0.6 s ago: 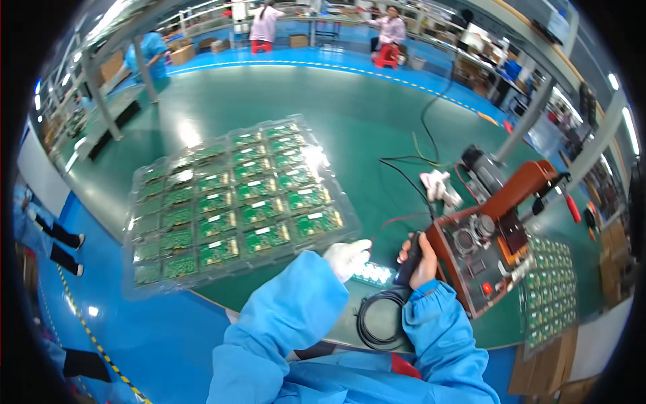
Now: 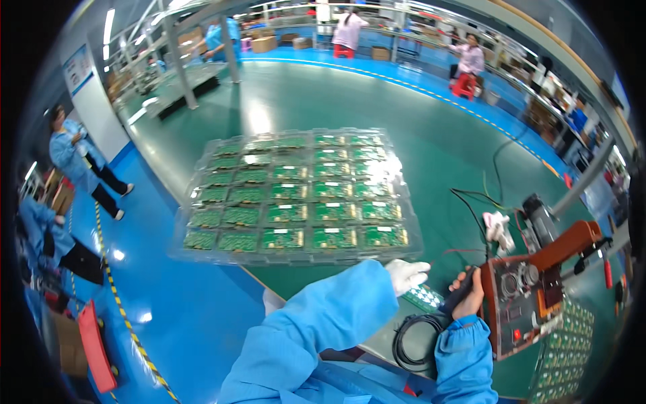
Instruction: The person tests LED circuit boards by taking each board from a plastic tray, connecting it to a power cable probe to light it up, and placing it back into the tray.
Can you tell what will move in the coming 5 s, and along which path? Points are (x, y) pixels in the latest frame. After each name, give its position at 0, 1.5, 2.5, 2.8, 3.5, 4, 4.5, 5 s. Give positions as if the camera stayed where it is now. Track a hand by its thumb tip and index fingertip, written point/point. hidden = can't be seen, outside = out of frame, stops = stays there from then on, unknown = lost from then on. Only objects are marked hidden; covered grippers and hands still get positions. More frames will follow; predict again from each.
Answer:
right hand: (479, 269)/(468, 267) (477, 266)/(466, 263) (466, 267)/(455, 265) (475, 271)/(464, 267) (472, 267)/(462, 264) stops

